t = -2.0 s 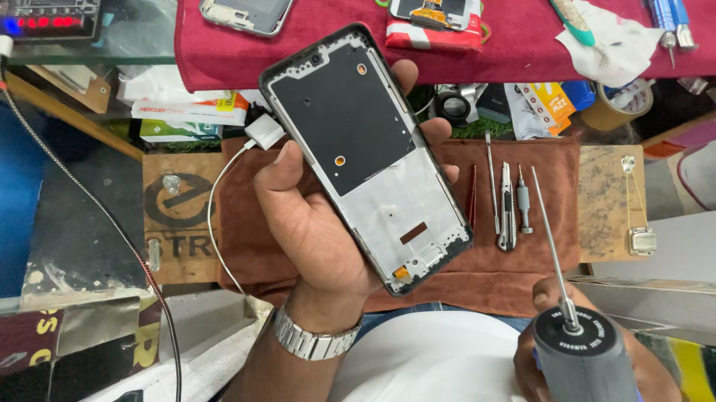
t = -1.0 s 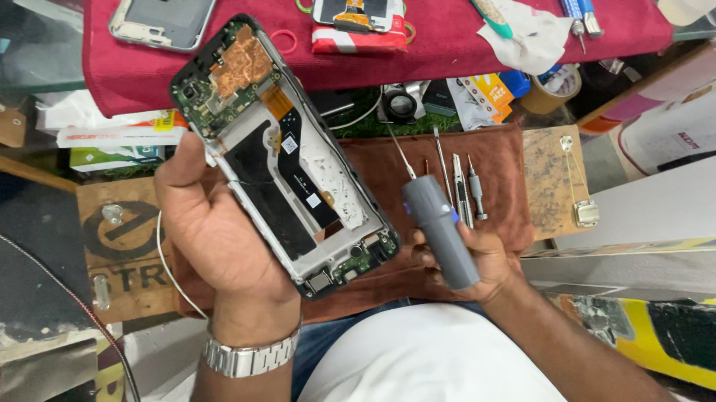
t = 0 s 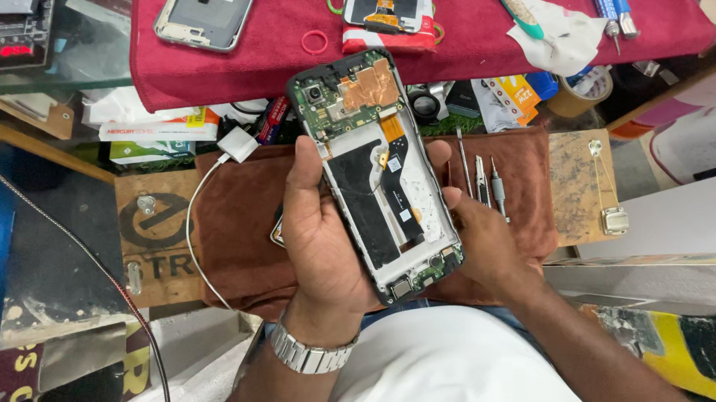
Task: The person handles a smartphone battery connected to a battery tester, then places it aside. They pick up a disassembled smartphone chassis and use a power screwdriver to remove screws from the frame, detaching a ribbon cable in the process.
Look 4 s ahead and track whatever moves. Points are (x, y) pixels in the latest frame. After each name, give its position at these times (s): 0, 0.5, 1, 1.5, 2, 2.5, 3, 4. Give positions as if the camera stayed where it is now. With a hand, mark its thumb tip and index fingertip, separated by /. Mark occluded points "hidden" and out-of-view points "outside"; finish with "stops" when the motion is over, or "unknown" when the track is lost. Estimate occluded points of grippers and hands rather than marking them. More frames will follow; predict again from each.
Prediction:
disassembled smartphone chassis: (376, 176) (413, 195) (454, 213) (421, 195) (377, 176) (405, 196) (414, 201) (387, 185)
orange and black ribbon cable: (395, 176) (421, 196) (444, 211) (475, 199) (507, 186) (517, 192) stops
left hand: (292, 144)/(397, 134) (361, 145)/(440, 155) (429, 170)/(470, 134) (389, 152)/(430, 131) (313, 135)/(404, 131) (360, 145)/(425, 156) (386, 152)/(420, 141) (325, 128)/(399, 126)
right hand: (436, 225)/(441, 204) (468, 246)/(465, 227) (481, 174)/(495, 166) (508, 191)/(520, 192) (513, 207)/(524, 199) (450, 289)/(440, 252) (447, 296)/(434, 257) (489, 286)/(497, 283)

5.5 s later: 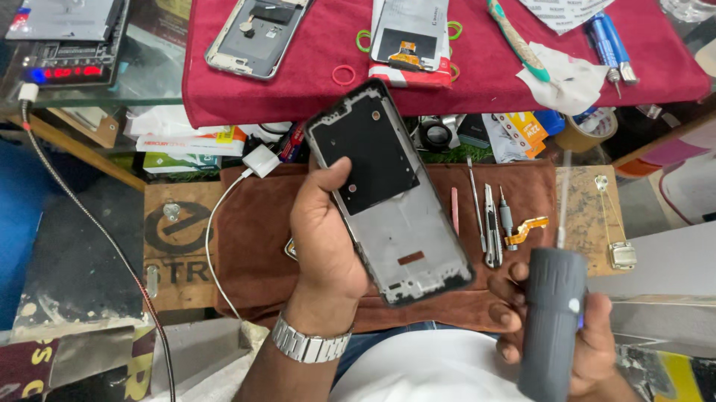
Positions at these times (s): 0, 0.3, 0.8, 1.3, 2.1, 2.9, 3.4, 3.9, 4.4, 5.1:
disassembled smartphone chassis: (387, 193) (330, 185) (272, 181) (265, 189) (255, 191) (253, 210) (253, 206) (262, 208) (263, 204) (271, 200)
gray power screwdriver: (553, 313) (511, 345) (504, 369) (487, 381) (510, 373) (489, 388) stops
left hand: (342, 169)/(355, 130) (252, 177)/(300, 109) (185, 199)/(270, 124) (165, 247)/(263, 141) (112, 236)/(234, 132) (157, 297)/(258, 129) (164, 290)/(266, 128) (180, 288)/(278, 130) (198, 274)/(285, 136) (224, 260)/(291, 148)
right hand: (611, 303)/(517, 276) (538, 357)/(492, 307) (505, 358)/(482, 318) outside/(471, 334) (514, 383)/(486, 337) (498, 397)/(467, 356) (494, 396)/(465, 352) (492, 401)/(462, 352) (491, 396)/(468, 351) (493, 397)/(467, 348)

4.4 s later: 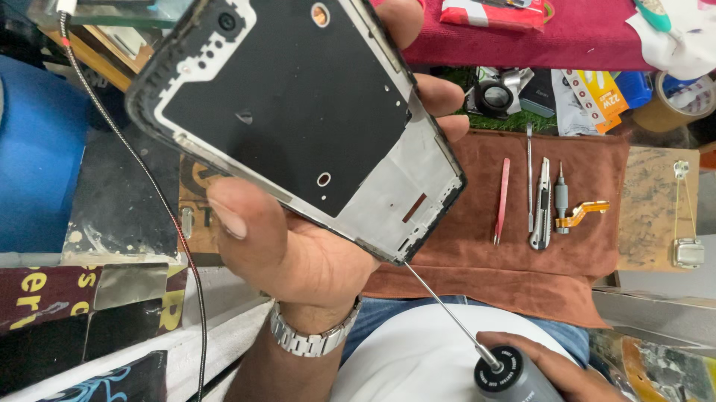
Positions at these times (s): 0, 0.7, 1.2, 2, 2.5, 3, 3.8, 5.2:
disassembled smartphone chassis: (315, 128) (325, 126) (338, 122) (346, 124) stops
left hand: (223, 213)/(347, 44) (261, 198)/(352, 63) (262, 165)/(364, 66) (260, 141)/(370, 74) (257, 133)/(370, 72) (245, 125)/(366, 69) (260, 133)/(369, 72) (267, 138)/(364, 74)
right hand: (517, 385)/(494, 335) (517, 386)/(493, 332) (523, 383)/(498, 330) (511, 392)/(491, 330) (513, 393)/(494, 333) (517, 395)/(502, 333) (518, 393)/(499, 332) (531, 393)/(508, 328)

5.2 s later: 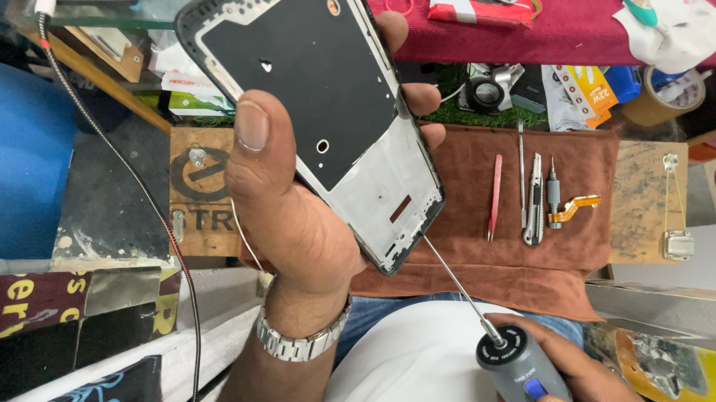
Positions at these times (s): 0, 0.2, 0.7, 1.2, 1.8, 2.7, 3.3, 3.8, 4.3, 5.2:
gray power screwdriver: (518, 365) (514, 367) (514, 366) (515, 368) hidden hidden (520, 361) (513, 372) (514, 369) (506, 374)
left hand: (248, 138)/(347, 73) (256, 146)/(345, 72) (252, 140)/(349, 72) (255, 132)/(356, 71) (238, 116)/(350, 67) (225, 121)/(350, 71) (207, 118)/(337, 71) (231, 130)/(348, 68) (236, 138)/(351, 70) (260, 136)/(360, 67)

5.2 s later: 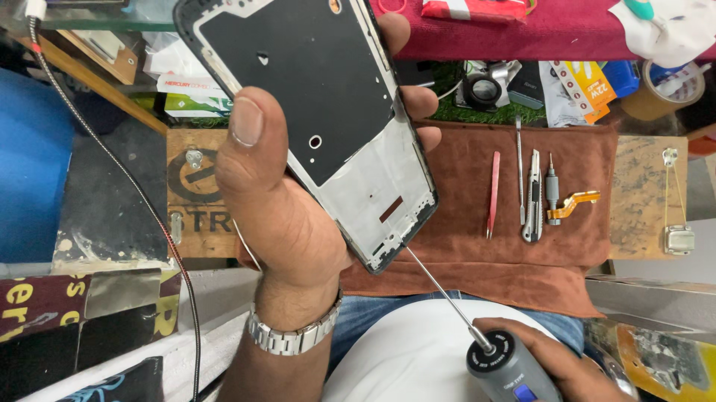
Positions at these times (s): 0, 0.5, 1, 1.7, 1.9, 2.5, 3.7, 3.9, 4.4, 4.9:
disassembled smartphone chassis: (321, 123) (317, 123) (315, 122) (309, 121) (313, 122) (315, 116) (309, 93) stops
gray power screwdriver: (507, 367) (515, 364) (515, 364) (517, 360) (518, 360) (513, 354) (483, 276) (479, 277) (484, 275) (486, 275)
left hand: (246, 132)/(349, 61) (220, 120)/(338, 65) (223, 120)/(338, 70) (219, 115)/(334, 70) (222, 115)/(339, 74) (225, 103)/(336, 59) (254, 83)/(323, 38) (252, 88)/(321, 37) (250, 81)/(322, 37) (249, 76)/(325, 32)
right hand: (509, 385)/(492, 325) (524, 386)/(500, 323) (525, 382)/(504, 319) (530, 376)/(509, 317) (534, 376)/(512, 319) (532, 359)/(510, 320) (477, 298)/(473, 233) (474, 302)/(476, 238) stops

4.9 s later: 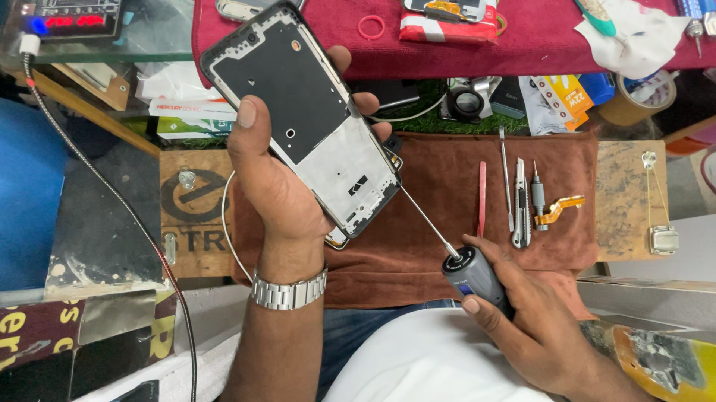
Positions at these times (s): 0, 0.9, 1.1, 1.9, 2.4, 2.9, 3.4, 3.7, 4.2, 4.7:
disassembled smartphone chassis: (301, 118) (320, 138) (322, 139) (334, 143) (340, 143) (349, 146) (360, 151) (366, 154) (372, 157) (381, 161)
gray power screwdriver: (475, 280) (480, 275) (481, 275) (478, 272) (476, 269) (478, 268) (479, 266) stops
left hand: (242, 107)/(311, 63) (244, 81)/(334, 72) (248, 77)/(338, 73) (266, 82)/(354, 74) (275, 84)/(360, 76) (286, 87)/(373, 79) (307, 93)/(386, 85) (321, 101)/(395, 92) (332, 103)/(404, 95) (349, 107)/(418, 102)
right hand: (467, 302)/(470, 242) (471, 299)/(481, 231) (472, 297)/(479, 229) (469, 296)/(480, 231) (467, 290)/(479, 230) (466, 287)/(479, 226) (468, 285)/(482, 226) (468, 285)/(483, 225) stops

